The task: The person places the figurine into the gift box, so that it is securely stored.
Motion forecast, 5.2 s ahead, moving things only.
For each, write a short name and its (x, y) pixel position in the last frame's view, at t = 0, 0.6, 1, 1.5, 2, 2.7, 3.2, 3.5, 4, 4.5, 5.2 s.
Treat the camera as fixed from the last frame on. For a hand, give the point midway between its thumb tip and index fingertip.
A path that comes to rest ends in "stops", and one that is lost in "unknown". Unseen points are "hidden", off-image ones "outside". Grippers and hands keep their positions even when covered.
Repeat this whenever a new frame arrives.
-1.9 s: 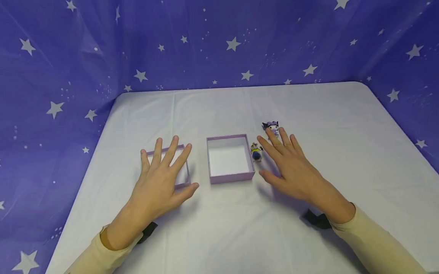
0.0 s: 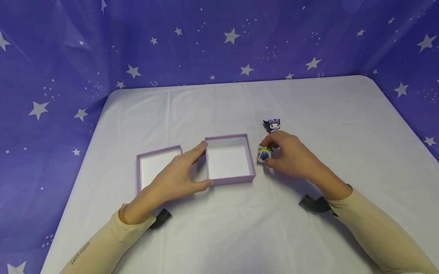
small blue and yellow figurine: (264, 153) (245, 150) (231, 156) (220, 161) (216, 166) stops
right hand: (264, 155) (245, 151) (230, 157) (219, 162) (214, 170) (223, 149) (259, 124) (266, 125) (273, 128) (274, 130) (270, 128)

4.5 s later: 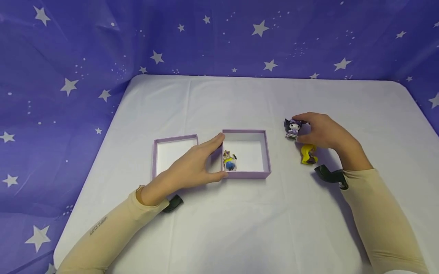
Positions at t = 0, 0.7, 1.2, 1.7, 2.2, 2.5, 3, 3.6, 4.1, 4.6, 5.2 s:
black and purple Kuromi figurine: (294, 129) (291, 127) (278, 128) (254, 143) (245, 151) stops
right hand: (295, 129) (292, 127) (277, 128) (255, 144) (245, 152) (243, 153) (251, 147) (301, 136) (312, 153) (310, 155) (304, 145)

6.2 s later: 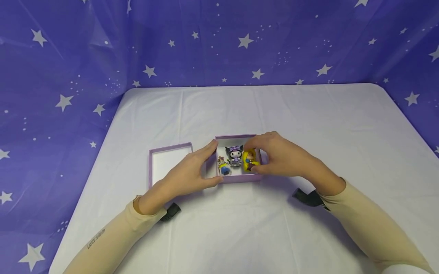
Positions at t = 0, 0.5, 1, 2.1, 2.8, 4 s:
purple gift box lid: (171, 165) (171, 165) (171, 165) (171, 165) (170, 144) (239, 143)
right hand: (247, 161) (246, 165) (245, 165) (181, 169) (192, 141) (257, 159)

